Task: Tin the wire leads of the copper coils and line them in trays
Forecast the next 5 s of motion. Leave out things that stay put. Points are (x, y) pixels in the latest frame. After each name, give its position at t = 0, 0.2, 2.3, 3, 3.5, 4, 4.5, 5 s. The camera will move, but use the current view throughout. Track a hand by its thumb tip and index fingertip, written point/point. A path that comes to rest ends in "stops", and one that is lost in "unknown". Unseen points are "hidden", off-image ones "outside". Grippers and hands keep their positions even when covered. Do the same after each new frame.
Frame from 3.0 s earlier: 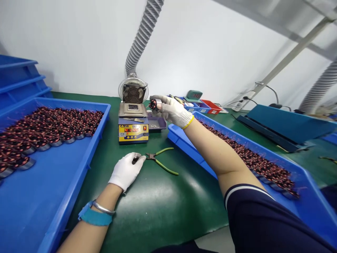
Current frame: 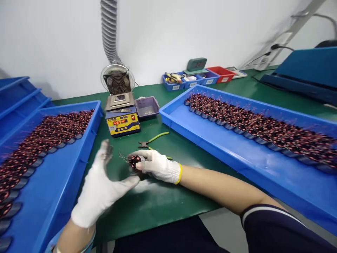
copper coil with wire leads: (135, 163) (141, 157) (117, 82) (115, 85) (111, 87) (127, 138) (185, 102) hidden
left hand: (137, 170)/(116, 139) (139, 150)/(137, 137) (139, 147)/(140, 143) (140, 148)/(140, 143) (137, 145)/(133, 136) (132, 145)/(132, 133) (144, 152)/(138, 138) (144, 152)/(139, 140)
right hand: (135, 165)/(128, 156) (137, 161)/(130, 149) (110, 82)/(118, 80) (110, 91)/(117, 86) (103, 81)/(110, 89) (125, 145)/(128, 134) (178, 107)/(184, 102) (186, 104)/(196, 96)

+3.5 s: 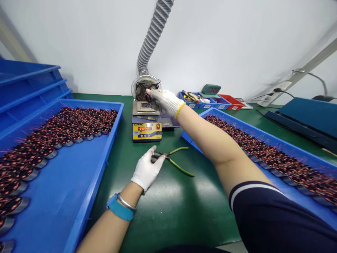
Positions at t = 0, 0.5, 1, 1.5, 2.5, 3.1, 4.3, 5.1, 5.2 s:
copper coil with wire leads: (150, 95) (156, 147) (208, 121) hidden hidden hidden hidden hidden hidden
copper coil with wire leads: hidden hidden hidden hidden (23, 199) (135, 176) (163, 146) (143, 88) (142, 88)
left hand: (163, 156)/(156, 145) (167, 156)/(162, 143) (172, 165)/(161, 148) (172, 164)/(162, 150) (20, 206)/(34, 187) (133, 175)/(133, 164) (138, 148)/(144, 147) (157, 153)/(152, 149) (157, 153)/(152, 149)
right hand: (146, 88)/(147, 97) (153, 153)/(155, 142) (201, 124)/(205, 121) (205, 123)/(215, 118) (145, 185)/(139, 176) (152, 183)/(143, 157) (160, 153)/(158, 139) (140, 88)/(146, 89) (140, 89)/(146, 90)

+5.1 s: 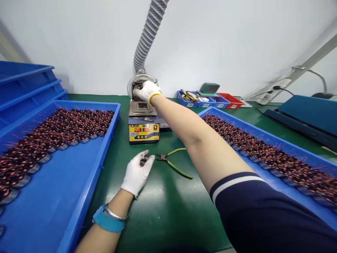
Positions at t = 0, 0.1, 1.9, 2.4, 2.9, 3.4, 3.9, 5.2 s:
copper coil with wire leads: (138, 88) (138, 88) (202, 122) hidden hidden hidden hidden hidden
copper coil with wire leads: hidden hidden hidden hidden outside (86, 171) (39, 168) (150, 156)
left hand: (153, 155)/(149, 150) (153, 155)/(149, 151) (157, 160)/(150, 153) (167, 188)/(159, 171) outside (85, 181)/(87, 175) (63, 174)/(54, 154) (146, 161)/(149, 150)
right hand: (136, 88)/(142, 89) (135, 89)/(142, 90) (198, 123)/(204, 120) unknown

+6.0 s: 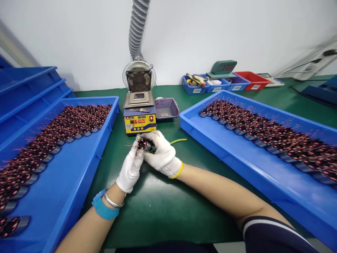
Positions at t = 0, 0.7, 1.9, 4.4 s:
copper coil with wire leads: (143, 145) (142, 152) (150, 140) (136, 77)
left hand: (141, 149)/(143, 134) (134, 144)/(143, 137) (116, 140)/(121, 146) (146, 144)/(147, 147)
right hand: (143, 151)/(140, 136) (139, 158)/(138, 142) (150, 144)/(147, 130) (134, 81)/(140, 74)

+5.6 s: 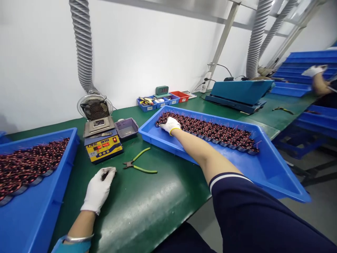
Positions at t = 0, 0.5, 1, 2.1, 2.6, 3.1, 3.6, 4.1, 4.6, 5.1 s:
copper coil with wire leads: hidden outside outside (119, 167) (114, 165) (110, 176) (113, 171) (115, 167) (117, 165) (119, 164)
left hand: (115, 168)/(114, 167) (124, 197)/(125, 193) outside (117, 170)/(107, 147) (110, 167)/(111, 158) (66, 174)/(83, 161) (108, 171)/(105, 167) (102, 170)/(105, 167) (104, 171)/(92, 161) (109, 172)/(102, 165)
right hand: (160, 125)/(168, 122) (160, 125)/(163, 125) (124, 138)/(125, 137) (118, 173)/(117, 161) (117, 168)/(114, 159) (114, 180)/(112, 170) (117, 174)/(117, 163) (120, 168)/(119, 161) (121, 164)/(118, 160) (121, 163)/(119, 159)

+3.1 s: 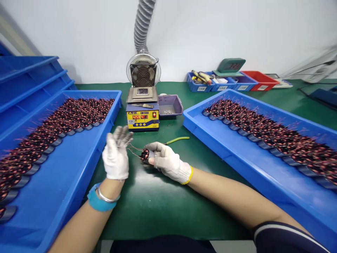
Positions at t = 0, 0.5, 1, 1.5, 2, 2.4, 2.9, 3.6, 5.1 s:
copper coil with wire leads: (147, 155) (151, 152) (155, 149) (159, 148) (160, 147) (160, 147) (161, 148) (161, 147) (159, 150)
left hand: (108, 135)/(122, 126) (144, 147)/(141, 140) (138, 143)/(141, 141) (140, 145)/(131, 130) (144, 148)/(139, 138) (146, 148)/(142, 139) (146, 145)/(146, 140) (147, 146)/(144, 145) (141, 144)/(138, 134)
right hand: (148, 160)/(147, 146) (153, 155)/(153, 141) (158, 151)/(155, 140) (161, 148)/(156, 139) (161, 147)/(156, 139) (161, 149)/(156, 138) (160, 150)/(155, 139) (159, 149)/(156, 138) (154, 157)/(158, 143)

